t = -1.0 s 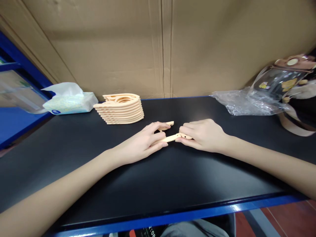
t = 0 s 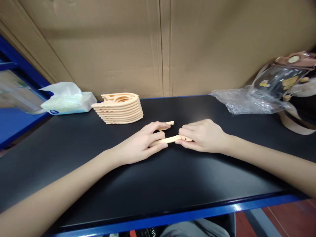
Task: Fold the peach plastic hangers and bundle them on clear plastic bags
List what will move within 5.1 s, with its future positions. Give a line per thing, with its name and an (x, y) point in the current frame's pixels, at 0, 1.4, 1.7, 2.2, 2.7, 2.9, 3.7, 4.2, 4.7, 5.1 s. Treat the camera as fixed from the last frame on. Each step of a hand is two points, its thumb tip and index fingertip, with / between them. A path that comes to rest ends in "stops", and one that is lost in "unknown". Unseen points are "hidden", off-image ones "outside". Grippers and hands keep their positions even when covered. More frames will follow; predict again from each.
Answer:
peach plastic folding hanger: (168, 137) (160, 135) (160, 137) (162, 137) (163, 136) (164, 137) (175, 143) (172, 138) (169, 132) (169, 131)
left hand: (167, 145)/(164, 148) (157, 133)/(160, 122) (160, 135)/(163, 124) (163, 138)/(166, 125) (154, 131)/(165, 127) (151, 135)/(165, 127) (162, 148)/(171, 128) (167, 153)/(169, 121) (166, 148)/(167, 120) (165, 145)/(169, 118)
right hand: (178, 141)/(186, 139) (177, 155)/(172, 144) (180, 154)/(167, 150) (183, 148)/(169, 148) (185, 136)/(172, 138) (185, 133)/(171, 134) (179, 135)/(171, 130) (178, 128)/(180, 127) (179, 127)/(185, 134) (180, 126)/(180, 133)

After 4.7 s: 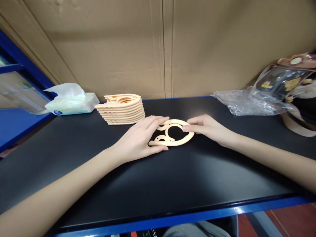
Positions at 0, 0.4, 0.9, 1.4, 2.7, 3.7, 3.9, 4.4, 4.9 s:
peach plastic folding hanger: (171, 132) (171, 132) (170, 132) (159, 114) (120, 96) stops
left hand: (169, 149)/(170, 121) (167, 146)/(171, 119) (164, 144)/(173, 119) (157, 129)/(157, 95) (117, 103)/(117, 85) (122, 98)/(121, 77) (147, 106)/(148, 83) (176, 138)/(174, 123) (174, 139)/(173, 124)
right hand: (181, 128)/(187, 135) (182, 127)/(183, 134) (182, 128)/(184, 135) (185, 123)/(179, 124) (182, 138)/(174, 125) (182, 138)/(174, 124) (181, 138)/(174, 125) (182, 139)/(175, 122) (182, 139)/(176, 122)

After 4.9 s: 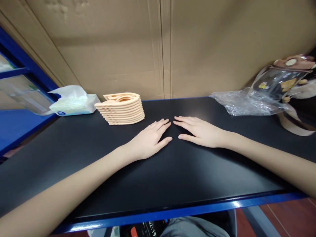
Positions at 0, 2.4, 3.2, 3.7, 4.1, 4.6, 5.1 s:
left hand: (172, 139)/(171, 124) (150, 223)/(145, 216) unknown

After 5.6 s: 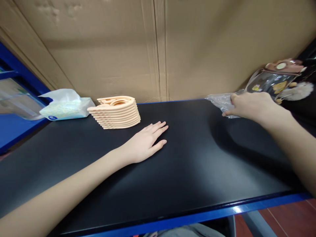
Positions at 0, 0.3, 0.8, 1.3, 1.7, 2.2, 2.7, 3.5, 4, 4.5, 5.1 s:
clear plastic bag: (230, 104) (229, 104) (199, 97) (190, 135) (191, 139) (190, 141) (188, 139) (183, 141) stops
right hand: (223, 111)/(234, 104) (231, 106)/(233, 105) (199, 114)/(194, 105) (178, 170)/(167, 165) (176, 178)/(159, 177) (194, 118)/(191, 120) (192, 126)/(198, 135) (183, 162)/(169, 128) (203, 148)/(184, 127) (206, 143)/(197, 128) (199, 116)/(197, 112)

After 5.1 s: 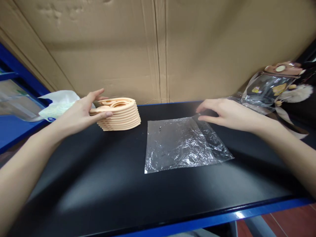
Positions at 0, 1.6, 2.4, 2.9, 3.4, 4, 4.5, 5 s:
peach plastic folding hanger: (115, 105) (171, 134) (215, 113) (214, 125) (196, 130) (174, 131) (169, 131) (167, 131)
left hand: (114, 112)/(104, 90) (166, 152)/(161, 119) (159, 145)/(157, 121) (159, 148)/(155, 124) (155, 141)/(156, 124) (156, 143)/(154, 124) (157, 142)/(156, 124) (157, 142)/(157, 126)
right hand: (200, 118)/(198, 114) (181, 133)/(178, 132) (215, 121)/(206, 92) (218, 133)/(202, 110) (199, 140)/(187, 115) (190, 137)/(182, 115) (184, 135)/(181, 117) (183, 133)/(181, 118)

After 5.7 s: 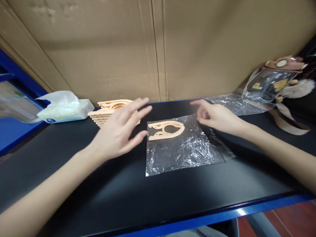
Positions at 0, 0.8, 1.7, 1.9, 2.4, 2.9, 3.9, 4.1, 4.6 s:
peach plastic folding hanger: (113, 106) (115, 106) (172, 133) (172, 132) (183, 131) (181, 139) (178, 151) (177, 151) (171, 152)
left hand: (146, 131)/(152, 109) (120, 115)/(109, 93) (166, 151)/(162, 118) (164, 148)/(162, 119) (170, 153)/(167, 118) (149, 160)/(160, 135) (152, 162)/(159, 135) (152, 162)/(159, 135) (153, 165)/(159, 135)
right hand: (199, 120)/(191, 106) (200, 113)/(197, 113) (184, 129)/(188, 137) (183, 133)/(181, 128) (191, 142)/(179, 111) unknown

